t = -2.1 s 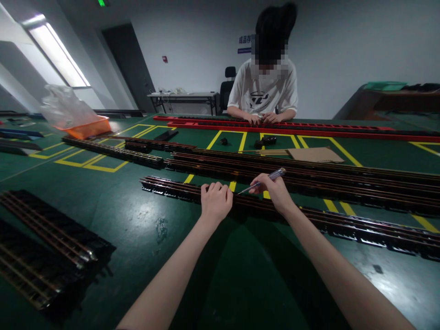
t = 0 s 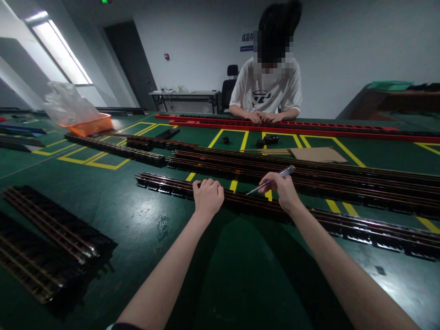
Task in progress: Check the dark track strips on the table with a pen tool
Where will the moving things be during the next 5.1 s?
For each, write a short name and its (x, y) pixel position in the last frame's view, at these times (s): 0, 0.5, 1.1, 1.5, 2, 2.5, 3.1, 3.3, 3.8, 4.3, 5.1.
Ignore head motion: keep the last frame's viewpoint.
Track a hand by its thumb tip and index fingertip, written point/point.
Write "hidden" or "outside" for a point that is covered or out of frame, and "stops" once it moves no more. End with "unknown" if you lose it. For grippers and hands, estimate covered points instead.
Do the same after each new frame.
long dark track strip with copper rails: (283, 212) (278, 210) (274, 208) (273, 208) (269, 207) (268, 206) (264, 206) (263, 205) (263, 206) (262, 206) (254, 204)
left hand: (219, 185)/(221, 192) (215, 184)/(218, 191) (234, 189)/(233, 193) (232, 188)/(231, 193) (228, 186)/(228, 193) (225, 186)/(226, 192) (220, 185)/(222, 191) (219, 184)/(221, 191) (219, 185)/(221, 192) (230, 188)/(232, 192) (220, 185)/(223, 191)

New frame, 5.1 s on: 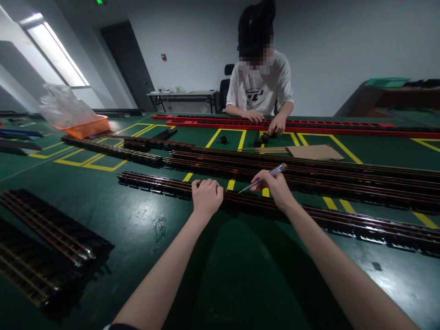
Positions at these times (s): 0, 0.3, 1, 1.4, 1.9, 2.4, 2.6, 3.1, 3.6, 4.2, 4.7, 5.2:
silver pen tool: (265, 178) (265, 179) (271, 179) (274, 179) (273, 178) (272, 179) (273, 179) (280, 189) (282, 188) (280, 187) (281, 186) (287, 186)
long dark track strip with copper rails: (252, 203) (248, 202) (248, 202) (248, 202) (248, 202) (248, 202) (247, 202) (246, 203) (243, 203) stops
left hand: (217, 185)/(220, 191) (213, 184)/(216, 191) (213, 184)/(216, 190) (213, 184)/(216, 191) (214, 184)/(216, 189) (239, 192)/(238, 194) stops
right hand: (258, 173)/(254, 183) (259, 175)/(255, 183) (265, 174)/(261, 182) (268, 174)/(264, 182) (266, 173)/(263, 181) (266, 173)/(262, 182) (266, 174)/(263, 183) (273, 185)/(267, 191) (279, 179)/(270, 190) (275, 178)/(269, 190) (278, 177)/(273, 188) (284, 180)/(278, 188)

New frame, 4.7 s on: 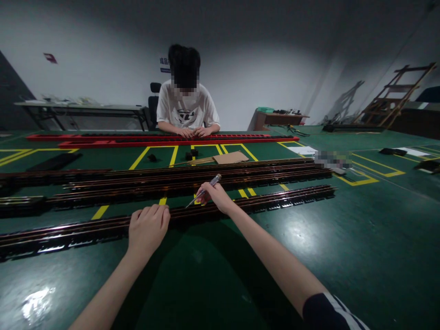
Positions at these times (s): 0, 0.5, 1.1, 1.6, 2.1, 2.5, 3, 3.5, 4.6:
silver pen tool: (204, 191) (208, 189) (214, 188) (215, 187) (208, 189) (208, 189) (212, 189) (215, 187) (218, 185)
long dark track strip with copper rails: (174, 217) (175, 216) (176, 216) (176, 216) (166, 216) (165, 215) (164, 216) (164, 215) (159, 216)
left hand: (169, 211)/(168, 211) (169, 210)/(168, 211) (168, 209)/(168, 210) (168, 208)/(168, 210) (159, 207)/(159, 210) (179, 212)/(181, 203) (183, 211)/(181, 207) (189, 215)/(179, 207) (186, 214)/(178, 203)
right hand: (200, 184)/(198, 194) (205, 185)/(202, 193) (212, 184)/(208, 191) (210, 183)/(207, 192) (203, 187)/(200, 195) (202, 186)/(201, 195) (207, 186)/(205, 193) (211, 184)/(209, 192) (215, 182)/(212, 190)

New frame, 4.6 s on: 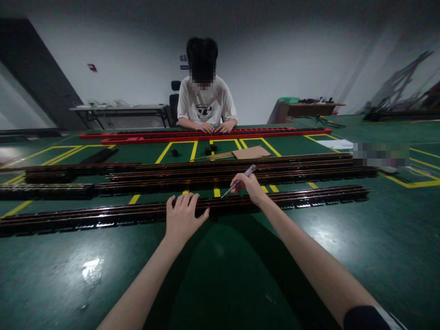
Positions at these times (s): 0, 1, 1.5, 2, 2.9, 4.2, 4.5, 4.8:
long dark track strip with copper rails: (182, 207) (174, 208) (170, 208) (170, 208) (168, 209) (157, 210) stops
left hand: (207, 207)/(199, 197) (199, 206)/(202, 197) (196, 206)/(202, 194) (196, 207)/(204, 197) (210, 209)/(201, 199) (198, 206)/(202, 196) stops

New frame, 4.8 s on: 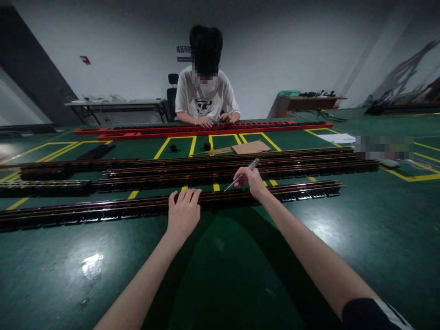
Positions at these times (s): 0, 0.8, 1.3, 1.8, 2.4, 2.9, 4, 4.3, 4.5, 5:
long dark track strip with copper rails: (153, 205) (152, 205) (153, 205) (148, 205) (144, 206) (143, 206) (137, 206) stops
left hand: (195, 201)/(201, 191) (208, 202)/(203, 191) (209, 202)/(202, 192) (202, 201)/(203, 190) (200, 202)/(204, 191) (199, 201)/(204, 191) (192, 202)/(200, 191) (195, 202)/(202, 192) (206, 202)/(202, 192) (205, 201)/(202, 192)

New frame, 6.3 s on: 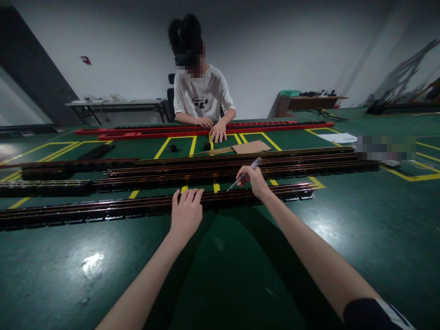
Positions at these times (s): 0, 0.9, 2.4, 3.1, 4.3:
long dark track strip with copper rails: (130, 207) (127, 208) (119, 209) (118, 209) (113, 210)
left hand: (198, 201)/(204, 191) (198, 203)/(203, 191) (198, 201)/(203, 191) (198, 202)/(204, 191) (208, 204)/(202, 192)

